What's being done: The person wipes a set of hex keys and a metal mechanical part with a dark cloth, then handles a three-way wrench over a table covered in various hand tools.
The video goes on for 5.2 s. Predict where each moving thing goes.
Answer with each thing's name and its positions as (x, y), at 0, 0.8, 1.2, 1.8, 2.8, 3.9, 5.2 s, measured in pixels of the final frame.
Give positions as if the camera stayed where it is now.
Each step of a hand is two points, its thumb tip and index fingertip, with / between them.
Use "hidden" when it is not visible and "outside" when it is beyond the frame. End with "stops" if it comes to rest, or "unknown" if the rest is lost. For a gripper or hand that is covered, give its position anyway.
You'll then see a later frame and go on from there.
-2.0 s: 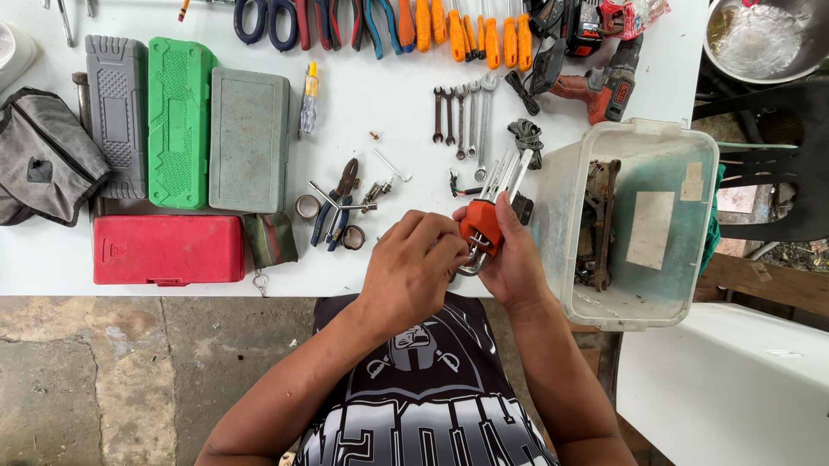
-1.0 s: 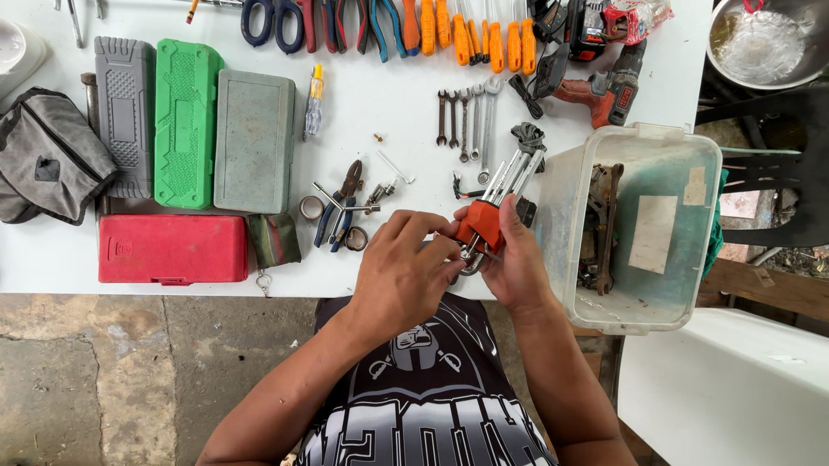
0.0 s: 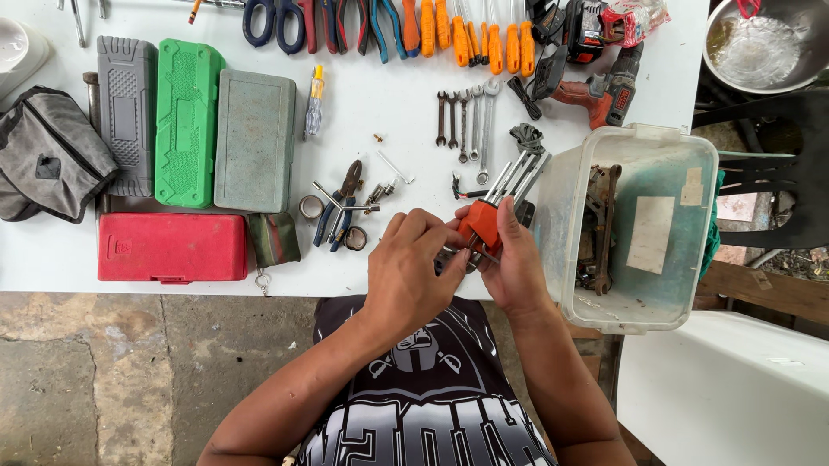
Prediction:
hex key set in orange holder: (483, 221) (475, 228) (484, 219) (485, 220) (481, 228) (473, 241) (476, 240)
left hand: (463, 254)/(459, 241) (454, 246)/(446, 245) (451, 253)/(446, 246) (454, 252)/(449, 246) (442, 279)/(454, 261) (441, 277)/(443, 266) (455, 276)/(445, 264)
right hand: (518, 202)/(464, 213) (500, 211)/(461, 212) (520, 199)/(469, 205) (518, 202)/(470, 204) (511, 208)/(466, 216) (503, 221)/(457, 235) (515, 218)/(461, 233)

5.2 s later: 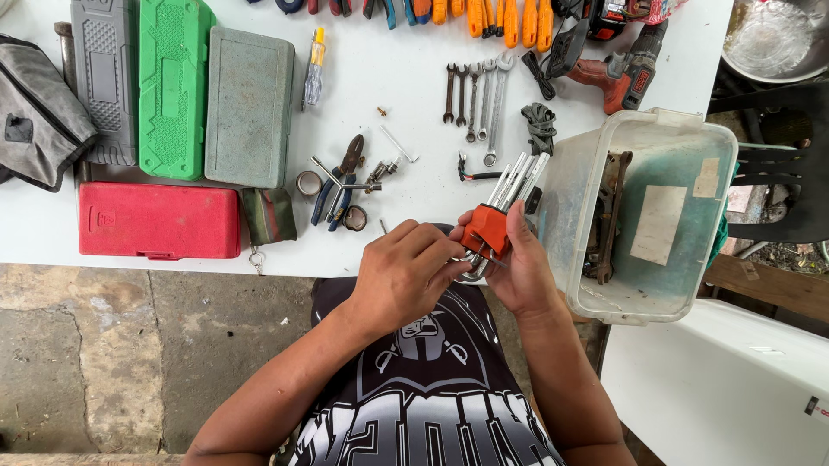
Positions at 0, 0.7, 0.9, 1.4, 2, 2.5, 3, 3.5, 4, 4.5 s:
hex key set in orange holder: (487, 228) (484, 232) (489, 231) (566, 227) (561, 245) (563, 239) (533, 227) (520, 227) (517, 232) (505, 237)
small silver hex key: (398, 145) (398, 145) (398, 145) (398, 145) hidden hidden (533, 267) (511, 270) (505, 266) hidden
left hand: (464, 266)/(455, 253) (462, 252)/(458, 247) (450, 263)/(470, 239) (260, 154)/(261, 149) (416, 166)/(414, 163) (453, 168)/(450, 160) (511, 281)/(522, 277) (489, 293)/(502, 288) (488, 292)/(496, 281) (470, 280)/(489, 264)
right hand: (528, 206)/(469, 219) (524, 209)/(460, 224) (530, 206)/(467, 222) (614, 212)/(548, 211) (622, 230)/(544, 224) (611, 221)/(546, 224) (576, 201)/(521, 209) (562, 203)/(502, 215) (561, 204)/(493, 214) (548, 209)/(480, 221)

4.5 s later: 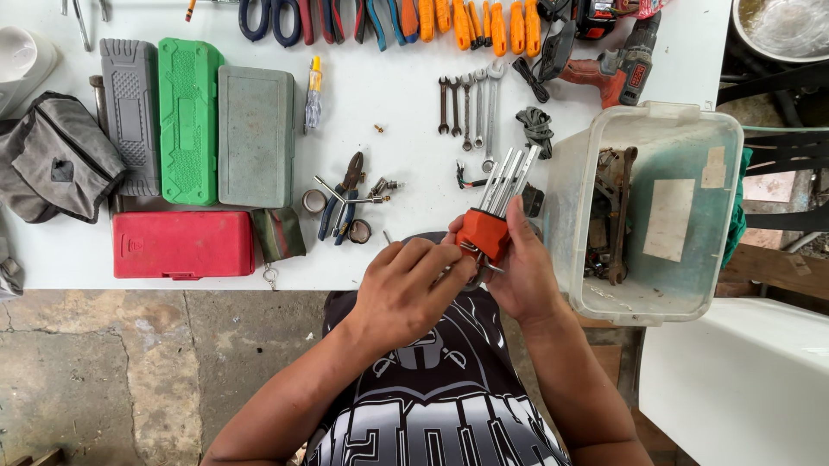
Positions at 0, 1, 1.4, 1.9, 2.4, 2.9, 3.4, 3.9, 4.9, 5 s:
hex key set in orange holder: (484, 233) (479, 231) (492, 232) (481, 239) (477, 244) (469, 250) (457, 268) (464, 252) (473, 250) (475, 248)
left hand: (451, 276)/(465, 259) (473, 286)/(483, 270) (461, 266)/(449, 255) (450, 279)/(462, 264) (461, 277)/(439, 249) (451, 272)/(431, 237) (438, 242)/(432, 240) (404, 247)/(405, 254) stops
right hand: (529, 202)/(465, 220) (525, 206)/(457, 220) (533, 201)/(469, 218) (519, 205)/(464, 226) (503, 220)/(455, 231) (489, 234)/(451, 241) (438, 282)/(429, 273) (465, 254)/(444, 238) (491, 246)/(477, 226) (492, 244)/(480, 222)

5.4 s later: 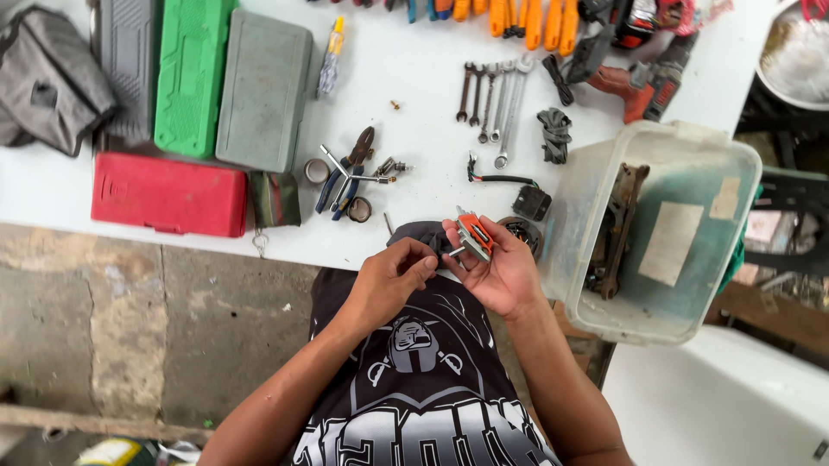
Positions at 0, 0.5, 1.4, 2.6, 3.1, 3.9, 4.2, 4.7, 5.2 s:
hex key set in orange holder: (475, 236) (468, 234) (452, 241) (474, 243) (463, 233) (400, 239) (348, 196) (395, 127) (453, 102)
left hand: (433, 261)/(434, 261) (452, 238)/(443, 215) (433, 245)/(430, 231) (437, 221)/(430, 240) (428, 206)/(423, 225) (404, 248)/(395, 215) (359, 208)/(339, 183) (404, 141)/(379, 130) (465, 112)/(443, 98)
right hand: (490, 222)/(469, 219) (481, 225)/(462, 230) (454, 221)/(453, 249) (490, 239)/(474, 241) (478, 229)/(464, 230) (398, 242)/(402, 249) (442, 234)/(435, 229) (450, 239)/(452, 231) (502, 298)/(502, 293)

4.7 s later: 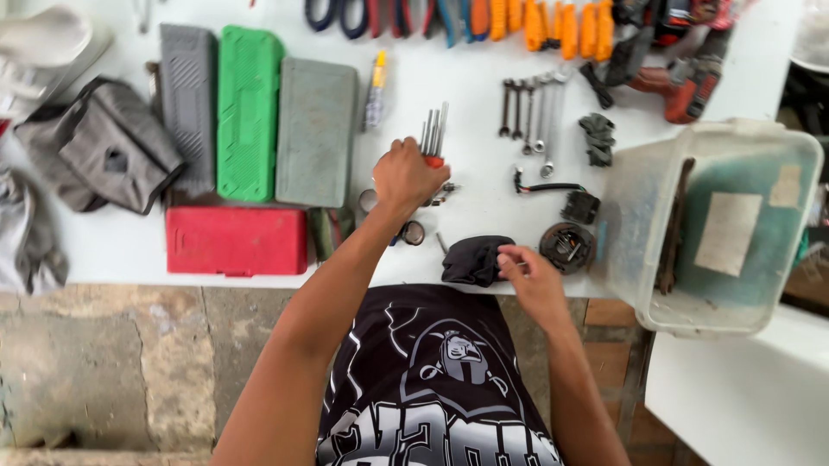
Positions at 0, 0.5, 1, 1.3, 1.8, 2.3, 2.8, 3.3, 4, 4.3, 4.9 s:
hex key set in orange holder: (431, 155) (479, 117) (477, 134) stops
three-way socket wrench: (406, 207) (406, 207) (406, 207) (401, 213) (455, 243) (501, 275) (522, 280) (539, 282) (547, 310) (559, 275) (549, 300)
dark cloth: (475, 259) (475, 259) (475, 259) (477, 261) (517, 274) (536, 283) (554, 252) (524, 272) (555, 271) (552, 244) (539, 304)
left hand: (442, 168)/(415, 160) (492, 125)/(469, 114) (415, 212)/(408, 203) (404, 216)/(404, 209) (460, 244)/(463, 232) (507, 277)/(501, 270) (520, 303)/(517, 293) (546, 316)/(551, 304) (574, 252)/(552, 254) (610, 304)/(587, 304) (579, 276)/(590, 271)
right hand: (502, 259)/(500, 249) (558, 308)/(555, 302) (508, 276)/(512, 271) (487, 261)/(494, 254) (559, 273)/(531, 256) (561, 294)/(538, 275) (564, 285)/(561, 259) (561, 295)/(556, 275) (554, 328)/(550, 304) (556, 282)/(559, 284) (557, 315)/(545, 302)

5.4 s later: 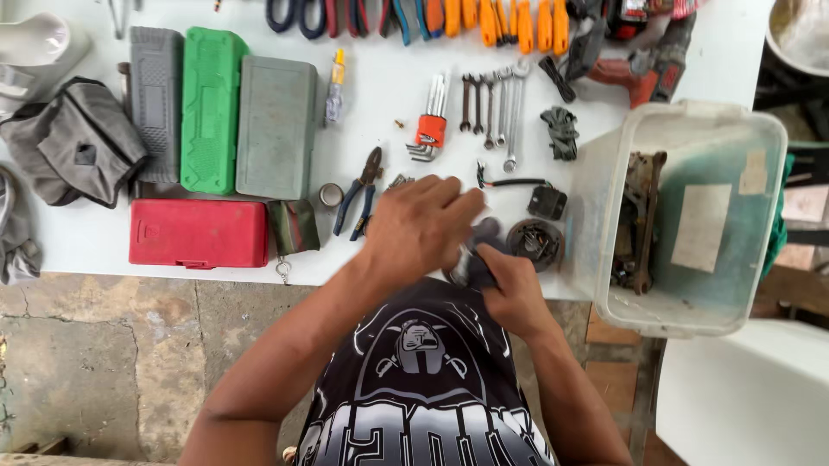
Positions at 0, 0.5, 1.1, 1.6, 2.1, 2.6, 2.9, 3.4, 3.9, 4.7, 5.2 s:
three-way socket wrench: (460, 259) (490, 247) (447, 249) (457, 262) (463, 270) (461, 284) (469, 268) (488, 253) (494, 239) (470, 239) (418, 232)
dark cloth: (482, 255) (494, 269) (528, 242) (553, 242) (504, 235) (518, 255) (471, 287) (484, 274) (491, 268) (475, 268) (526, 243)
left hand: (462, 212)/(469, 205) (466, 261)/(450, 248) (420, 254)/(404, 252) (431, 268)/(419, 266) (441, 274)/(420, 272) (441, 284)/(419, 285) (451, 255)/(444, 243) (463, 223)/(457, 218) (481, 264)/(459, 252) (488, 247)/(476, 233) (433, 258)/(452, 215)
right hand: (486, 280)/(482, 270) (497, 267)/(483, 261) (550, 272)/(526, 244) (619, 263)/(564, 228) (557, 244)/(535, 233) (492, 299)/(498, 272) (478, 280)/(477, 269) (495, 269)/(492, 260) (510, 253)/(503, 250) (481, 261)/(470, 263) (554, 246)/(515, 226)

